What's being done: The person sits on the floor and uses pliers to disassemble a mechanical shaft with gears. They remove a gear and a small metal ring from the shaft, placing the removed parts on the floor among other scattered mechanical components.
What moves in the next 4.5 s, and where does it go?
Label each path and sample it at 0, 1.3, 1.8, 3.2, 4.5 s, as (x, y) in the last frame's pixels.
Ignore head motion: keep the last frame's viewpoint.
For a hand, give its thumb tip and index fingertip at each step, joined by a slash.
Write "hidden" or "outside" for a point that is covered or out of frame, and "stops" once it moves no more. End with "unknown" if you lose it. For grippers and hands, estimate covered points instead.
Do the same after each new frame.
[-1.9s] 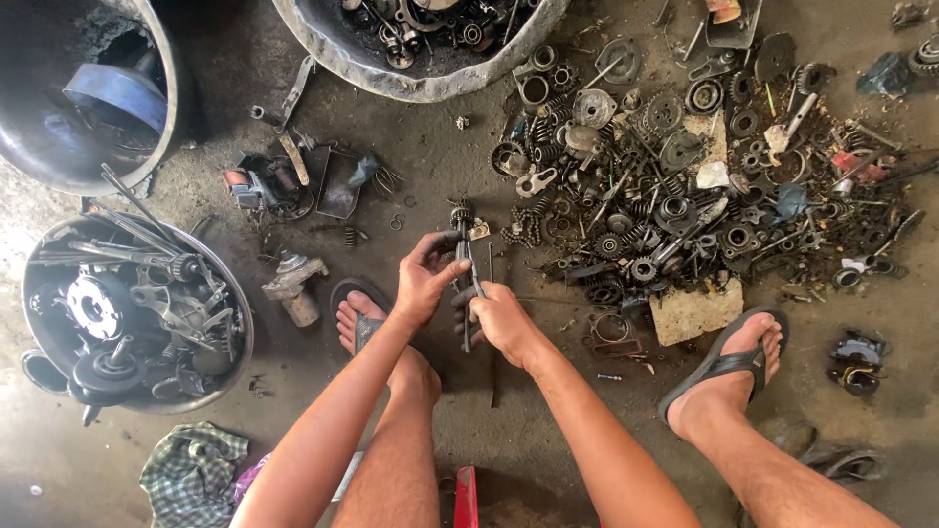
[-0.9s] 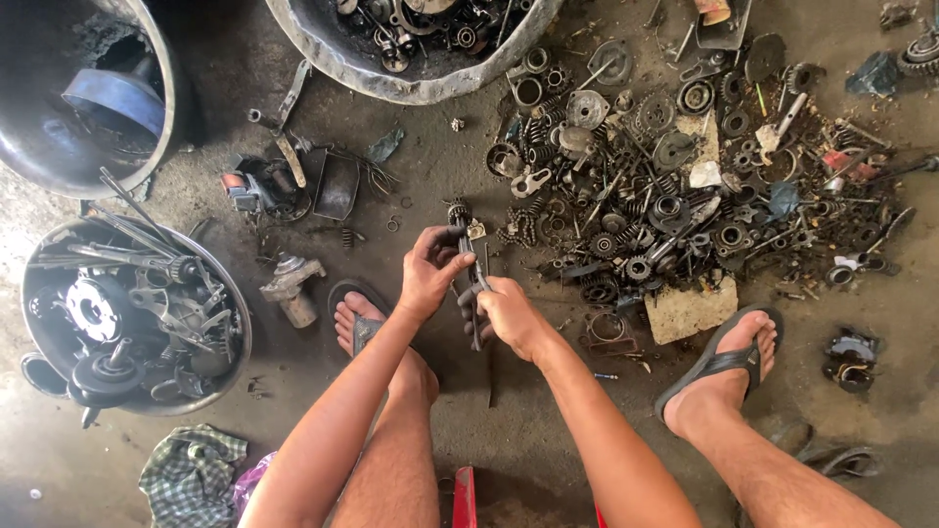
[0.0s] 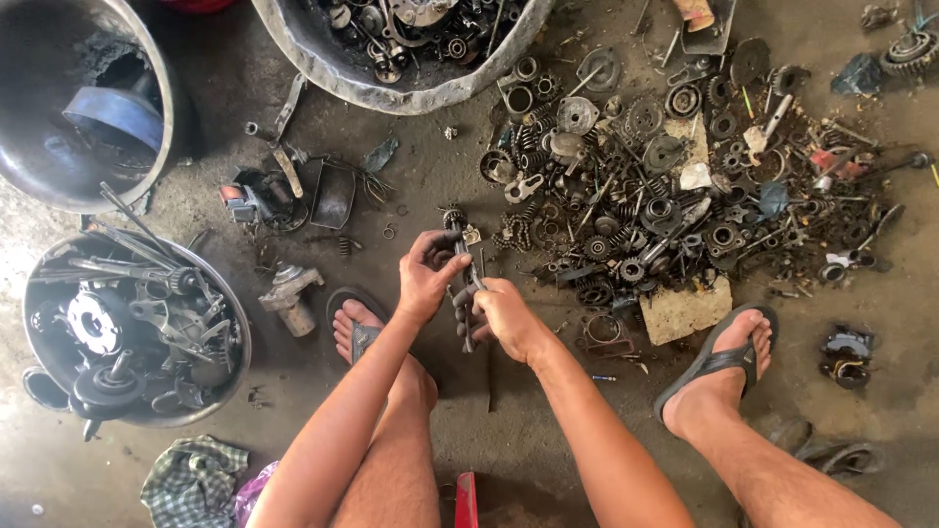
metal pliers: (471, 282) (483, 285) (484, 248) (500, 247) (553, 208)
splined gear shaft: (455, 236) (449, 233) (465, 239) (453, 243) (478, 268)
small steel gear: hidden hidden hidden (439, 250) (455, 279)
left hand: (470, 258)/(456, 238) (463, 251)/(446, 238) (454, 266)/(449, 258) (423, 249)/(432, 234) (428, 250)/(462, 255)
right hand: (470, 306)/(457, 303) (489, 323)/(487, 329) (469, 253)/(472, 259) (489, 251)/(484, 261) (519, 238)/(526, 235)

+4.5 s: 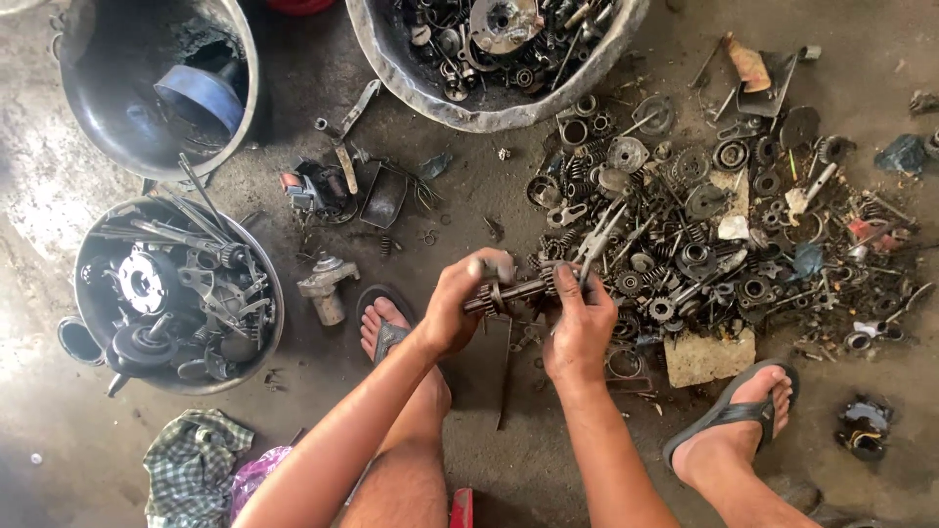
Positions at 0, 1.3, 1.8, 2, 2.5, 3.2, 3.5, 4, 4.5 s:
metal pliers: (594, 245) (632, 295) (552, 262) (571, 274) (534, 299) (515, 294) (538, 305) (589, 283) (582, 283)
splined gear shaft: (516, 290) (554, 321) (515, 321) (520, 302) (493, 280) (485, 272) (501, 270) (530, 321) (537, 336)
left hand: (477, 265)/(504, 275) (155, 112)/(180, 72) (509, 324)/(519, 327) (512, 324)/(514, 321) (492, 300)/(483, 292) (466, 294)/(471, 273) (477, 285)/(488, 273) (515, 333)/(513, 322) (529, 360)/(522, 333)
right hand: (559, 269)/(564, 266) (604, 307)/(597, 307) (554, 284)/(543, 287) (547, 287)/(545, 291) (517, 330)/(516, 314) (518, 328)/(509, 326) (547, 328)/(538, 325) (563, 304)/(569, 298) (589, 328)/(576, 308)

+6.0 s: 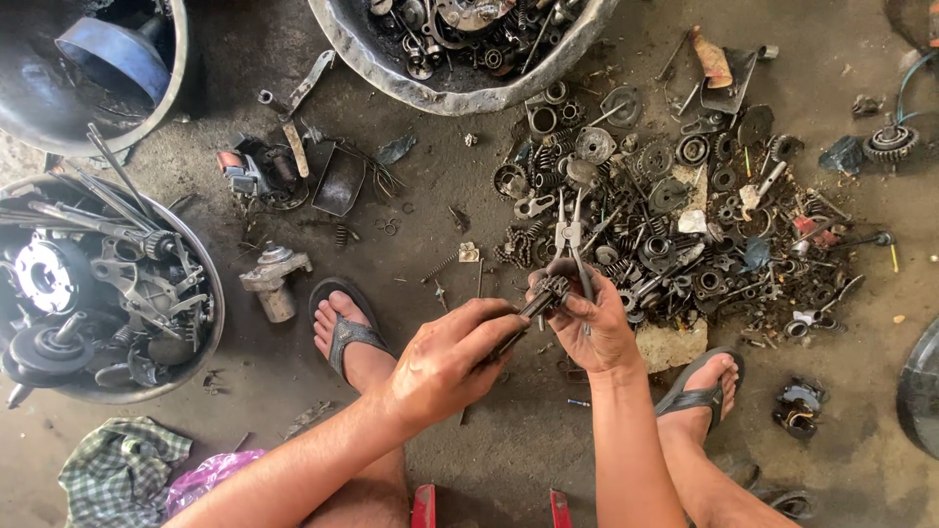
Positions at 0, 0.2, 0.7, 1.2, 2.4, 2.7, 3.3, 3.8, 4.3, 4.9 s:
metal pliers: (569, 242) (568, 242) (549, 243) (502, 268) (476, 274) (476, 272) (474, 275) (474, 273) stops
splined gear shaft: (528, 314) (521, 318) (497, 306) (460, 248) (461, 257) (461, 254) (460, 250) (462, 236) stops
left hand: (505, 340)/(522, 321) (508, 342)/(518, 313) (500, 318)/(501, 289) (457, 268)/(467, 241) (454, 266)/(464, 246) (456, 271)/(465, 248) (461, 264)/(454, 237) (462, 261)/(452, 206) stops
right hand: (567, 294)/(556, 268) (566, 293)/(556, 267) (542, 287)/(537, 261) (490, 310)/(486, 289) (483, 296)/(474, 284) (481, 297)/(470, 283) (482, 295)/(473, 286) (481, 291)/(474, 284) (476, 287)/(468, 284) (472, 290)/(461, 283)

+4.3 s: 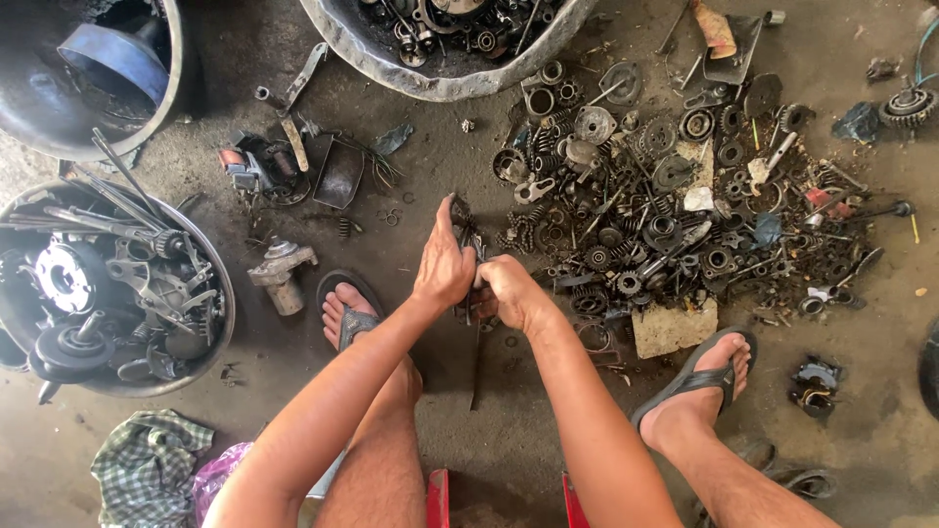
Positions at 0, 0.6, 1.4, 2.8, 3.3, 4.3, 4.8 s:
left hand: (463, 253)/(449, 197) (459, 250)/(455, 197) (460, 249)/(458, 193) (467, 244)/(473, 189) (461, 205)/(433, 171) (441, 200)/(423, 189) (439, 207)/(420, 192)

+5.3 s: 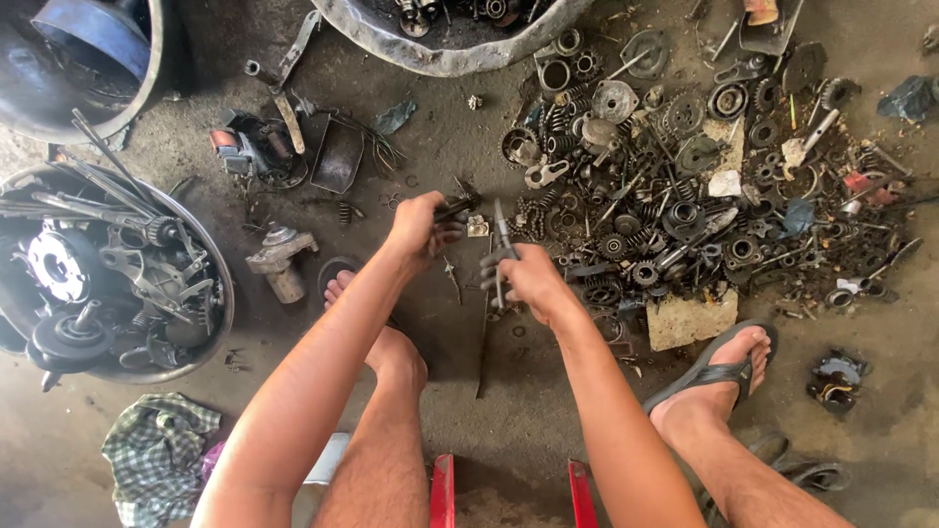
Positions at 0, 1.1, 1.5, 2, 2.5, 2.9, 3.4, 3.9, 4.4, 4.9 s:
metal pliers: (503, 245) (564, 225) (554, 219) (552, 218) (556, 219) (552, 218) (538, 238) (469, 273) stops
splined gear shaft: (450, 210) (506, 275) (508, 291) (516, 296) (515, 289) (509, 285) (455, 256) (444, 238) stops
left hand: (443, 202)/(445, 202) (488, 271)/(497, 270) (498, 283)/(508, 281) (512, 303)/(510, 286) (514, 302)/(510, 288) (510, 300)/(504, 284) (460, 267)/(452, 246) (452, 255)/(442, 233) stops
right hand: (498, 270)/(489, 261) (562, 256)/(552, 240) (555, 257)/(543, 238) (554, 262)/(540, 241) (555, 262)/(542, 237) (542, 263)/(537, 237) (514, 268)/(509, 250) (472, 306)/(460, 293) (465, 301)/(457, 291) (465, 299)/(466, 302)

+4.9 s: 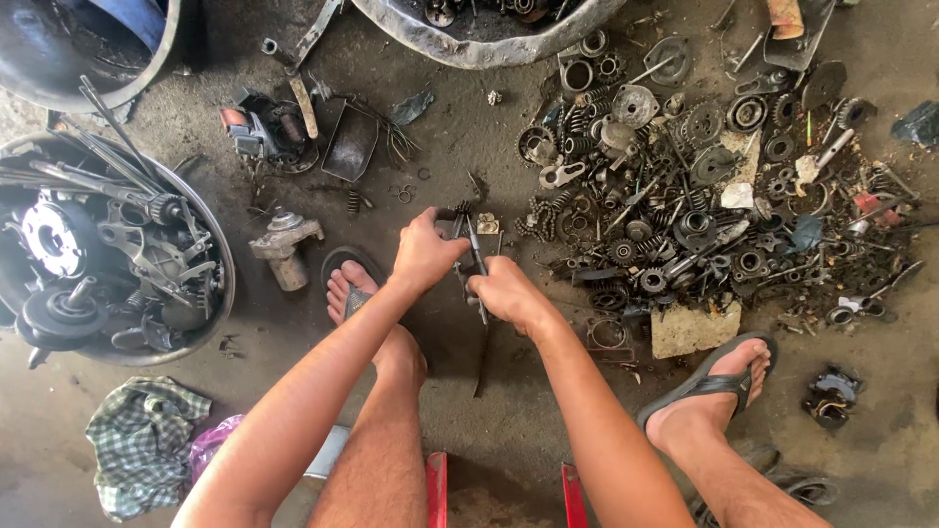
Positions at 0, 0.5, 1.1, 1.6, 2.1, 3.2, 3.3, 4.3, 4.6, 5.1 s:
metal pliers: (477, 257) (475, 251) (474, 253) (472, 249) (474, 248) (526, 258) (524, 261) (502, 262) (498, 269) (489, 276)
splined gear shaft: (456, 226) (454, 227) (456, 226) (456, 227) (456, 227) (475, 241) (476, 243) (475, 230) (475, 237) (478, 238)
left hand: (464, 247)/(451, 221) (462, 248)/(452, 219) (462, 246)/(449, 216) (462, 246)/(449, 216) (465, 247)/(450, 213) (477, 248)/(479, 225) (481, 250)/(482, 225) (478, 262)/(471, 224) (481, 266)/(467, 226) (475, 262)/(463, 233)
right hand: (473, 289)/(473, 292) (470, 274)/(466, 274) (471, 272)/(466, 272) (474, 273)/(465, 277) (472, 275)/(466, 284) (526, 317)/(512, 315) (530, 324)/(517, 323) (510, 318)/(506, 325) (506, 311)/(494, 306) (486, 290)/(482, 282)

